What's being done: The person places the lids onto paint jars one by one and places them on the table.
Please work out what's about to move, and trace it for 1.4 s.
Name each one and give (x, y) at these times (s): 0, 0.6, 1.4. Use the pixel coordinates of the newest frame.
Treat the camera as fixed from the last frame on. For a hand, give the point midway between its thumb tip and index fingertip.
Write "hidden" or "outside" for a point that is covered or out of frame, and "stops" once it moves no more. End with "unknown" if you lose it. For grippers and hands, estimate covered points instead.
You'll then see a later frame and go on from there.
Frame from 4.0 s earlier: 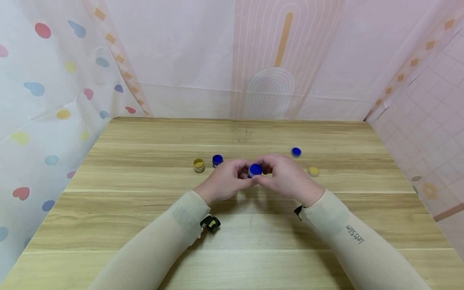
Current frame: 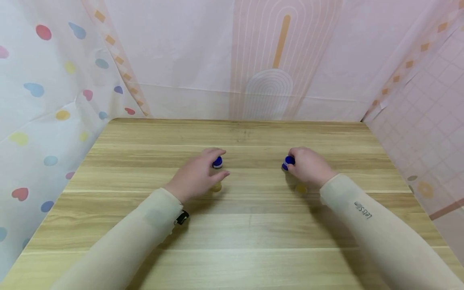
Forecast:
left hand: (217, 162) (194, 158) (188, 161)
right hand: (277, 162) (281, 161) (289, 159)

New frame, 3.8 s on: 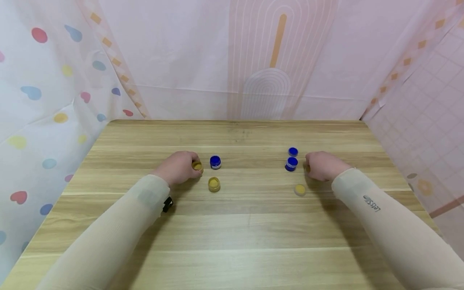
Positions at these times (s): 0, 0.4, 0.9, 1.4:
yellow jar lid: hidden hidden (307, 168) (298, 159)
left hand: (190, 171) (190, 171) (190, 169) (199, 166)
right hand: (299, 170) (298, 170) (296, 169) (285, 163)

